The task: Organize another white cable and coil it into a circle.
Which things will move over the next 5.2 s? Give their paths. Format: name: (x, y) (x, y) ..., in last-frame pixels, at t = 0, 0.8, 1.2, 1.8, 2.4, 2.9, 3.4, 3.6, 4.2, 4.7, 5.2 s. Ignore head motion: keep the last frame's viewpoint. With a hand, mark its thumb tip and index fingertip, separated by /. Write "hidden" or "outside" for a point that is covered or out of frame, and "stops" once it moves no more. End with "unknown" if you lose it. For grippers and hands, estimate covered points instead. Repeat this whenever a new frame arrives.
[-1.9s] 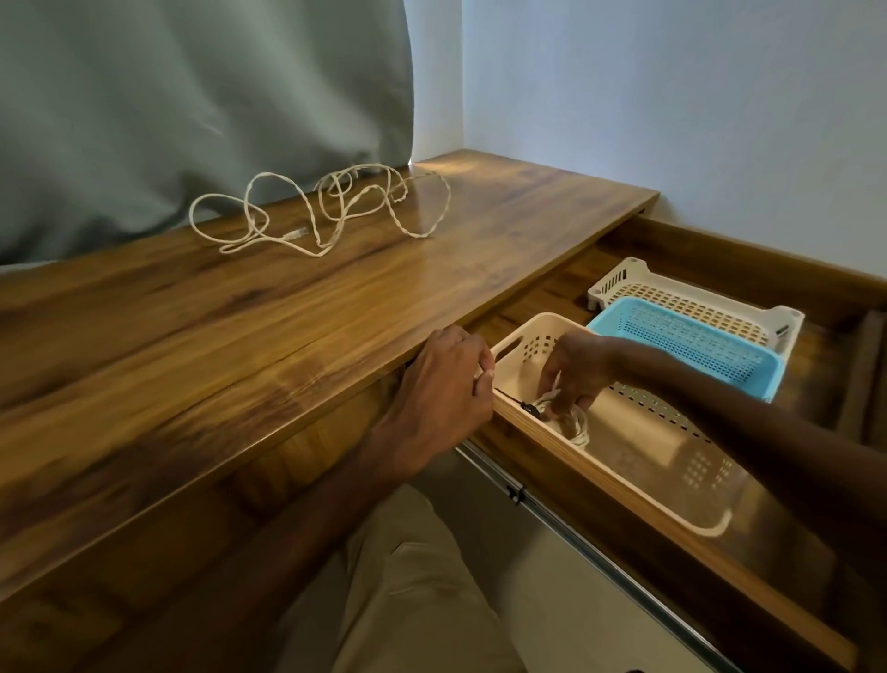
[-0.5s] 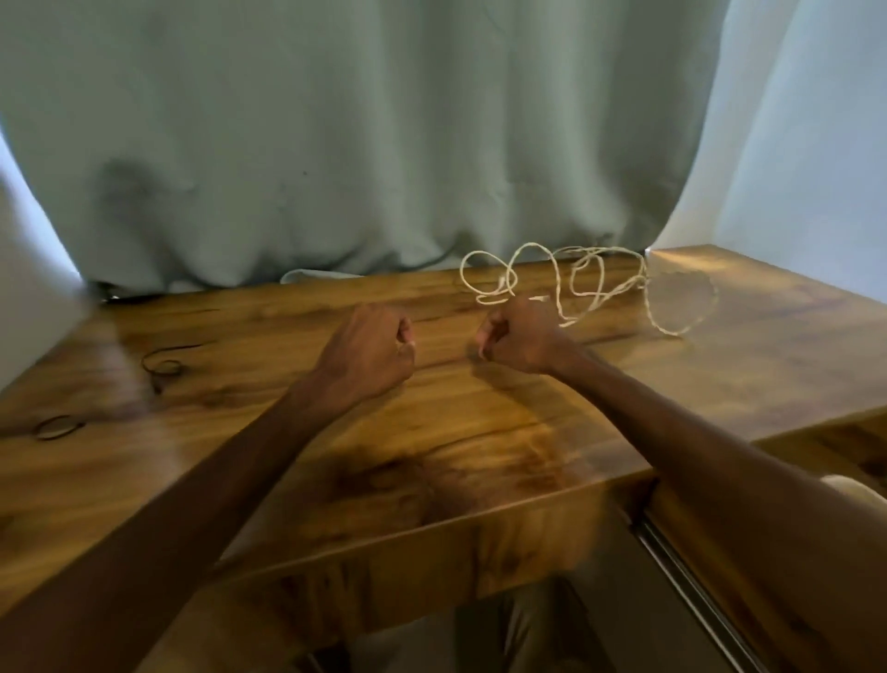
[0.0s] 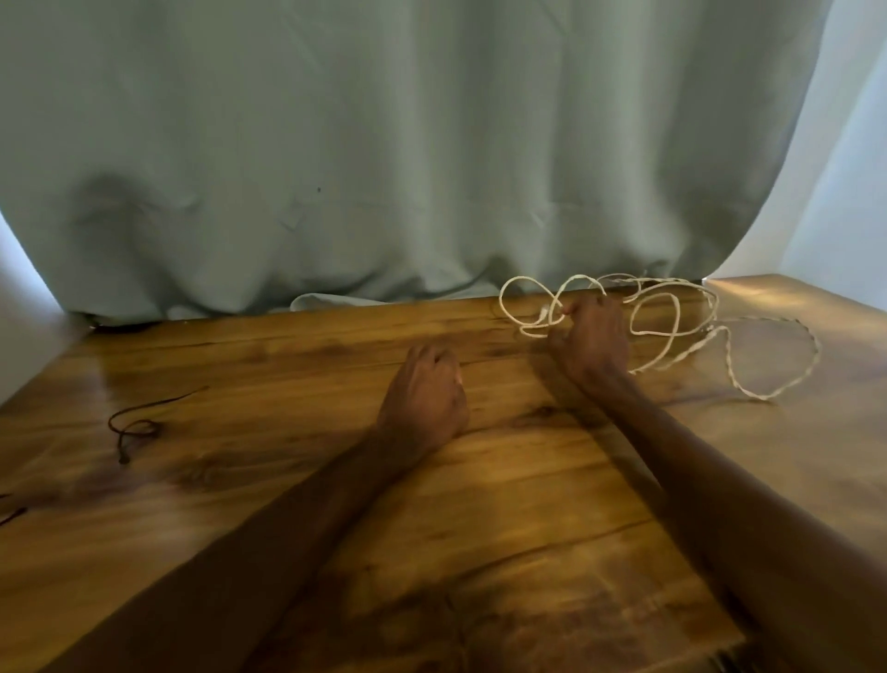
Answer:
twisted white cable: (665, 354) (604, 359) (533, 416) (498, 248) (513, 318) (453, 297) (484, 379) (490, 362) (368, 193) (349, 254) (363, 241)
smooth white cable: (644, 305) (644, 305) (644, 305) (644, 305) (644, 305) (644, 305) (644, 305) (644, 305) (644, 305) (525, 356) (539, 359)
left hand: (457, 378)/(457, 373) (466, 316)/(458, 266) (444, 249)/(469, 282) (248, 194)/(246, 184) (332, 260)/(351, 259) (436, 221)/(456, 251) (516, 303)/(505, 324) (506, 315)/(494, 337) (259, 137)/(266, 144) (269, 125)/(272, 151) (301, 136)/(307, 167)
right hand: (552, 335)/(567, 317) (447, 287)/(452, 275) (476, 277)/(515, 241) (707, 275)/(701, 280) (696, 266)/(681, 264) (473, 226)/(450, 216) (467, 285)/(469, 254) (476, 269)/(474, 244) (619, 264)/(608, 271) (511, 189)/(497, 210) (554, 160)/(548, 188)

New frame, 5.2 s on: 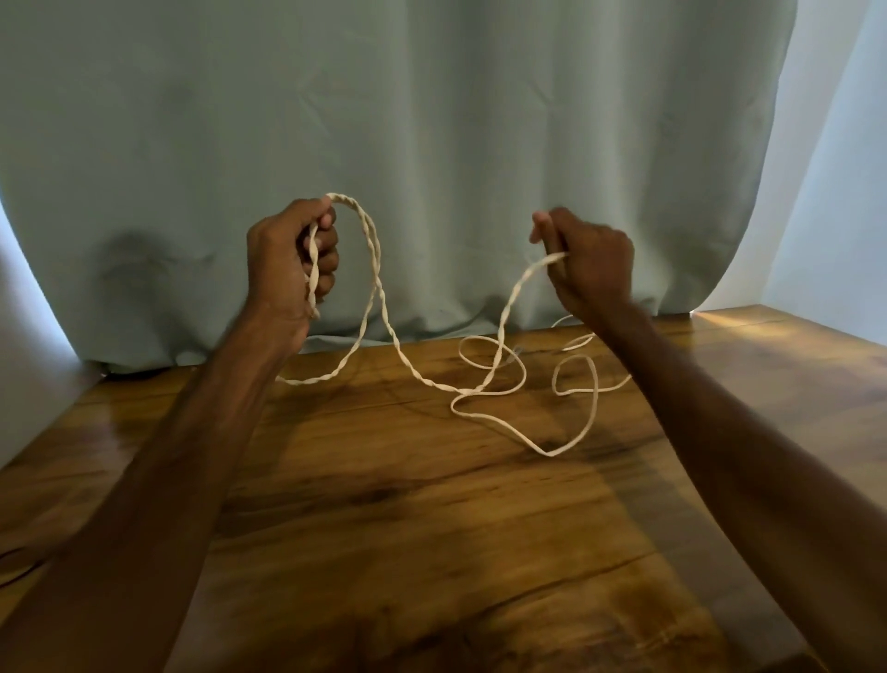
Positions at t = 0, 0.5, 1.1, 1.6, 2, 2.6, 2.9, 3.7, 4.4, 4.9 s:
twisted white cable: (377, 291) (360, 355) (420, 425) (418, 505) (357, 518) (500, 505) (533, 478) (533, 481) (490, 480) (463, 489)
smooth white cable: (541, 395) (569, 372) (655, 346) (616, 356) stops
left hand: (323, 202)/(328, 229) (369, 245)/(364, 266) (389, 265)/(400, 304) (386, 263)/(378, 293) (397, 273)/(421, 275) (359, 305)/(364, 275) (341, 318)/(341, 282) (406, 317)/(428, 352) (347, 308)/(354, 299) (343, 345)/(346, 337)
right hand: (546, 215)/(541, 237) (466, 392)/(468, 417) (549, 401)/(528, 370) (399, 298)/(384, 304) (408, 298)/(392, 315) (376, 355)/(351, 362) (368, 344)/(350, 355) (425, 333)/(424, 326) (367, 380)/(363, 405) (382, 345)/(370, 365)

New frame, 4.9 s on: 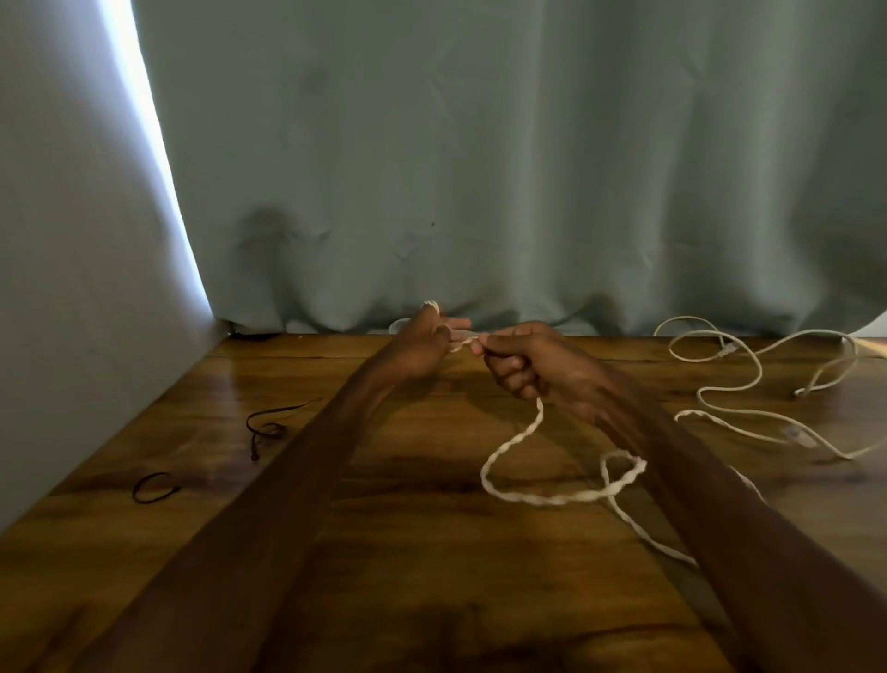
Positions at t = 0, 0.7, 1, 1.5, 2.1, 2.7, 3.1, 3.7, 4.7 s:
twisted white cable: (554, 497) (571, 435) (566, 434) (556, 437) (612, 363) (546, 457) (552, 465) (525, 478) (506, 379)
left hand: (441, 329)/(443, 322) (505, 320)/(536, 385) (520, 334)/(549, 346) (492, 310)/(504, 304) (436, 314)/(440, 300) (505, 361)/(493, 399) (505, 346)/(500, 386) (487, 322)/(491, 311) (527, 340)/(528, 395)
right hand: (485, 334)/(472, 353) (526, 314)/(519, 341) (525, 341)/(507, 353) (472, 379)/(459, 388) (485, 377)/(447, 381) (542, 351)/(532, 358) (519, 334)/(510, 338) (479, 394)/(465, 407) (525, 334)/(514, 360)

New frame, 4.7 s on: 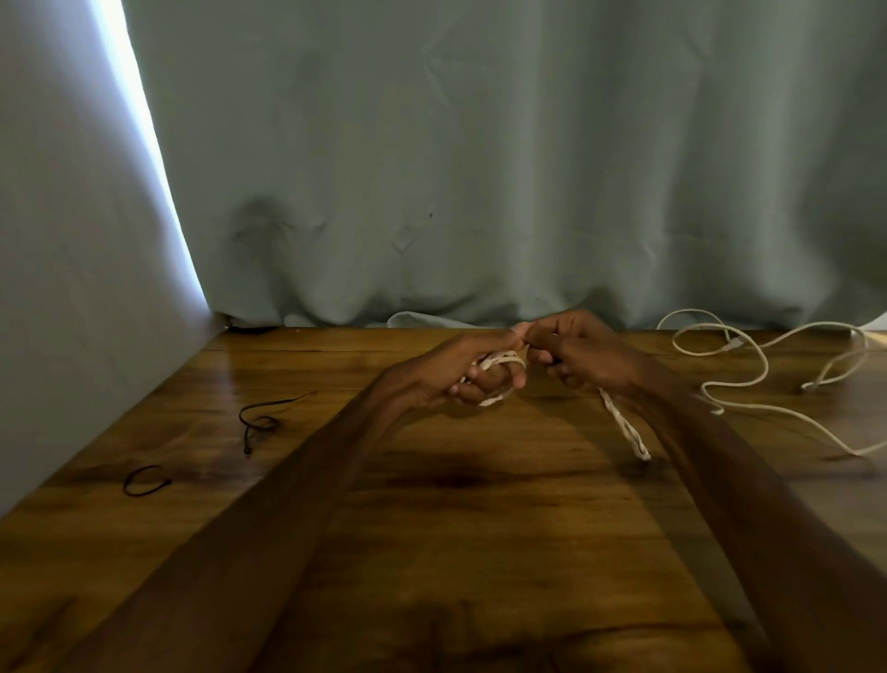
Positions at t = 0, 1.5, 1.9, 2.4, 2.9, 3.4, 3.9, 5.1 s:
twisted white cable: (502, 372) (477, 358) (503, 347) (473, 325) (406, 340) (483, 369) (489, 331) (486, 374)
left hand: (524, 332)/(524, 389) (492, 324)/(506, 370) (514, 310)/(513, 339) (490, 307)/(513, 302) (409, 330)/(422, 323) (498, 324)/(524, 384) (511, 312)/(537, 316) (518, 360)/(506, 405)
right hand: (522, 326)/(510, 353) (514, 310)/(503, 339) (520, 316)/(505, 333) (487, 362)/(476, 384) (460, 358)/(457, 386) (539, 292)/(525, 312) (506, 370)/(488, 370) (510, 369)/(495, 375)

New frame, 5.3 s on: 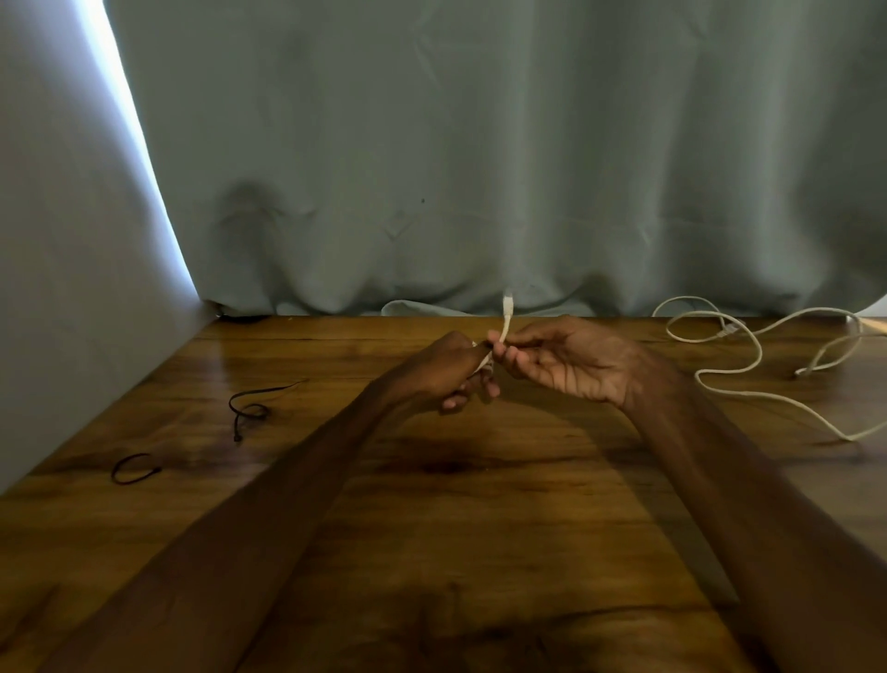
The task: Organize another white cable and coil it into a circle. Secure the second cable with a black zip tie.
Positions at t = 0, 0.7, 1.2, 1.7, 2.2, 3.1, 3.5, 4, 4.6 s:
twisted white cable: (482, 361) (480, 357) (500, 340) (508, 347) (511, 349) (479, 364) (322, 319) (271, 303) (349, 329)
black zip tie: (249, 408) (249, 408) (249, 408) (249, 408) (249, 408) (249, 408) (249, 408) (248, 399) (412, 356)
left hand: (496, 341)/(487, 389) (502, 313)/(484, 355) (505, 288)/(507, 352) (521, 298)/(523, 368) (491, 309)/(510, 346) (482, 325)/(482, 356) (316, 280)/(321, 309) (255, 269)/(255, 293) (340, 294)/(341, 324)
right hand: (507, 345)/(483, 343) (497, 310)/(465, 334) (541, 302)/(508, 343) (531, 307)/(503, 339) (535, 315)/(516, 352) (501, 311)/(465, 347) (358, 387)/(345, 380) (275, 389)/(289, 393) (436, 382)/(436, 377)

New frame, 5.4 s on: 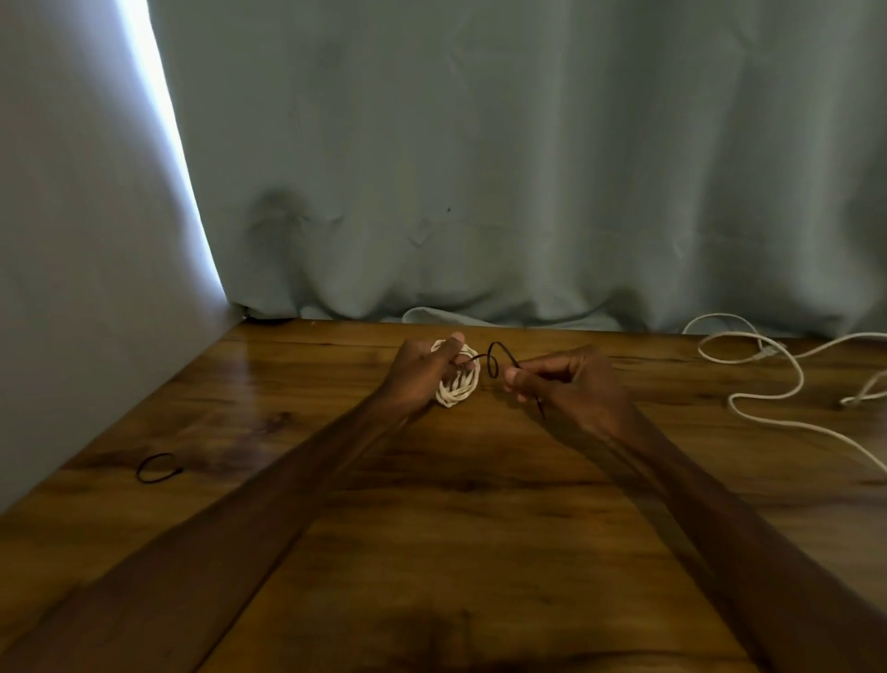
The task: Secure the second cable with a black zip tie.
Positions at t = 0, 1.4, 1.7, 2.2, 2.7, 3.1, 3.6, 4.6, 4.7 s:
twisted white cable: (456, 372) (481, 385) (469, 379) (470, 379) (461, 375) (463, 376) (474, 378) (488, 382) (489, 382)
black zip tie: (496, 358) (521, 379) (499, 369) (492, 378) (475, 396) (464, 400) (467, 405) (503, 378) (500, 382)
left hand: (459, 335)/(470, 366) (499, 359)/(497, 386) (486, 350)/(482, 378) (486, 352)/(484, 380) (452, 312)/(457, 370) (450, 331)/(450, 367) (450, 330)/(455, 364) (476, 333)/(486, 340) (477, 338)/(485, 366)
right hand: (514, 375)/(509, 374) (533, 366)/(512, 367) (511, 366)/(516, 395) (504, 388)/(495, 403) (484, 407)/(477, 410) (473, 413)/(470, 409) (477, 411)/(465, 401) (508, 381)/(506, 371) (512, 379)/(505, 370)

